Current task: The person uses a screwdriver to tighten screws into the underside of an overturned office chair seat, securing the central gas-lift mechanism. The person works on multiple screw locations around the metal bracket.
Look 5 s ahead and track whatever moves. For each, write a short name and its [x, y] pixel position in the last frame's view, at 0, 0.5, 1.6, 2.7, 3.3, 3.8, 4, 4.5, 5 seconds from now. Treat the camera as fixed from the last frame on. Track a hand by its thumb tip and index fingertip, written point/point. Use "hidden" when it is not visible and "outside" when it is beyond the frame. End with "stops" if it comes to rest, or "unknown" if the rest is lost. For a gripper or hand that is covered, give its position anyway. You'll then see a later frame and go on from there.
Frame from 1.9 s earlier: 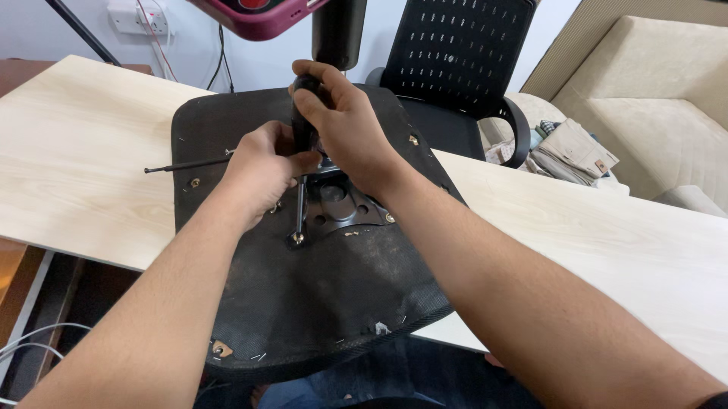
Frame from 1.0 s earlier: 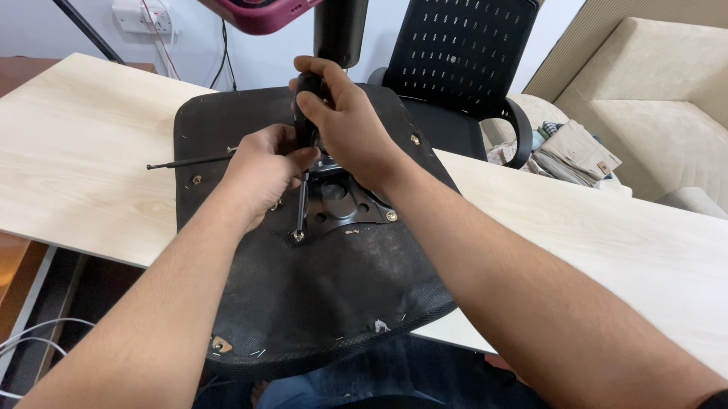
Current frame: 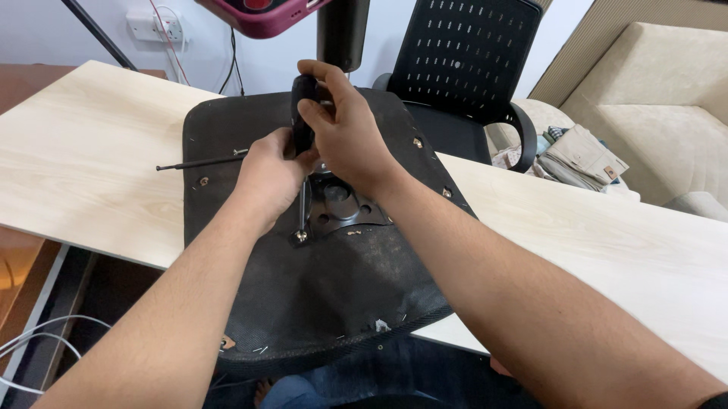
left hand: [324, 150]/[317, 143] [316, 144]/[307, 133] [320, 151]/[310, 139] [321, 155]/[298, 135] [329, 156]/[311, 135] [329, 167]/[329, 162] [330, 159]/[332, 156] [325, 167]/[314, 151] [326, 167]/[308, 152]
right hand: [298, 101]/[297, 65] [302, 95]/[306, 66] [303, 96]/[304, 68] [290, 107]/[298, 68] [293, 108]/[300, 75] [289, 109]/[286, 78] [301, 98]/[296, 79] [291, 99]/[292, 70] [296, 100]/[299, 73]

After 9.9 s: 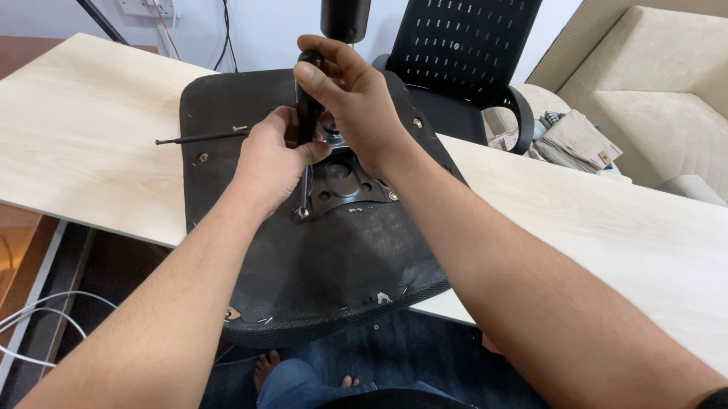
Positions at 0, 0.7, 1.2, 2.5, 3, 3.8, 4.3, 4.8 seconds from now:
black-handled screwdriver: [307, 123] [313, 127] [296, 138] [363, 158] [357, 200] [358, 190] [370, 177] [385, 171]
left hand: [328, 146]/[314, 134] [331, 144]/[315, 129] [311, 156]/[311, 142] [280, 185]/[280, 177] [292, 191]/[289, 188] [291, 184]/[289, 184] [328, 192]/[314, 184] [298, 182]/[286, 158]
right hand: [301, 71]/[298, 44] [306, 68]/[299, 43] [279, 105]/[276, 73] [394, 93]/[391, 97] [379, 141]/[378, 149] [389, 138]/[386, 148] [407, 131]/[403, 140] [426, 123]/[421, 133]

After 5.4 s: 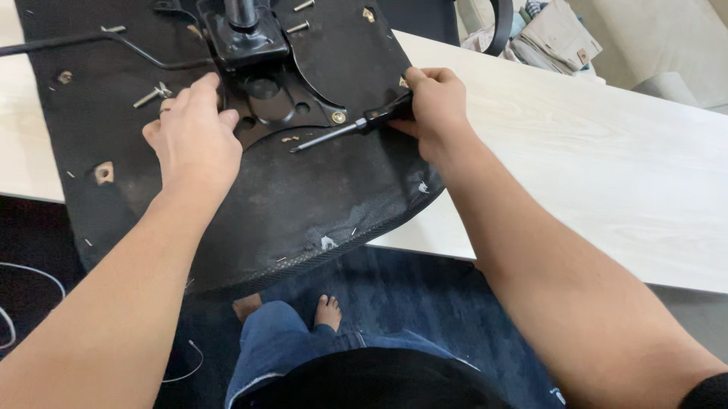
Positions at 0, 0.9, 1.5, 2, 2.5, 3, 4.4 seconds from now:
black-handled screwdriver: [373, 119] [386, 154] [375, 127] [378, 143] [365, 160] [369, 135] [342, 165]
black office chair seat with gas-lift mechanism: [257, 111] [261, 111] [245, 115] [245, 113] [238, 107] [233, 106] [217, 117]
left hand: [230, 117]/[212, 79] [119, 123]/[108, 98] [138, 132]/[67, 102] [144, 134]/[88, 112] [131, 106]/[83, 77] [119, 105]/[54, 76] [101, 125]/[73, 90]
right hand: [409, 71]/[411, 76] [424, 110]/[423, 112] [420, 90]/[420, 95] [414, 101]/[415, 105] [404, 123]/[406, 124] [412, 99]/[410, 103] [392, 128]/[392, 137]

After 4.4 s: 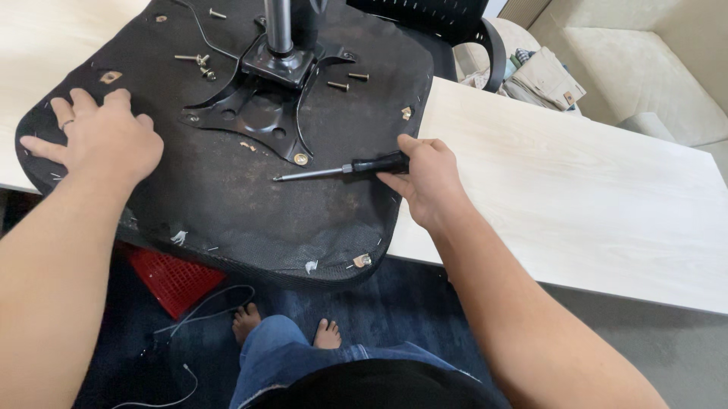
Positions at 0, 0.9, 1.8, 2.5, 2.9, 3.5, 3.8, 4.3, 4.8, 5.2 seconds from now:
black-handled screwdriver: [357, 167] [363, 157] [363, 131] [364, 122] [375, 107] [374, 93] [359, 94] [340, 85] [340, 83] [327, 78]
black office chair seat with gas-lift mechanism: [250, 118] [254, 115] [262, 114] [262, 106] stops
left hand: [136, 125]/[113, 93] [136, 113]/[119, 88] [143, 113]/[132, 93] [246, 123]/[250, 107] [285, 127]/[288, 121] [297, 147]/[301, 141] [300, 150]/[300, 145] stops
right hand: [404, 135]/[402, 144] [406, 129]/[407, 135] [414, 100]/[415, 107] [416, 94]/[417, 99] [426, 72]/[431, 76] [404, 38]/[422, 26] [371, 43]/[391, 24] [324, 48]/[339, 13] [328, 56]/[349, 14] [296, 45]/outside

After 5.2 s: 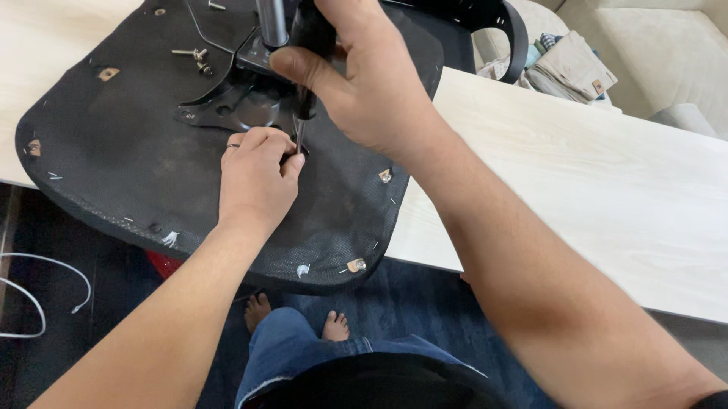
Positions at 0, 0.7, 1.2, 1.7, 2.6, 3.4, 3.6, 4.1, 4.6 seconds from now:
black-handled screwdriver: [306, 91] [294, 85] [291, 85] [283, 85] [267, 55] [268, 59] [265, 54] [262, 65] [269, 58]
left hand: [299, 158]/[292, 154] [299, 161]/[290, 156] [313, 131]/[305, 121] [314, 99]/[287, 104] [278, 55]/[273, 43] [289, 69]/[275, 70] [284, 68]/[272, 68] [299, 74]/[258, 59] [289, 63]/[275, 56]
right hand: [269, 56]/outside [279, 28]/outside [276, 23]/outside [283, 20]/outside outside outside outside outside outside

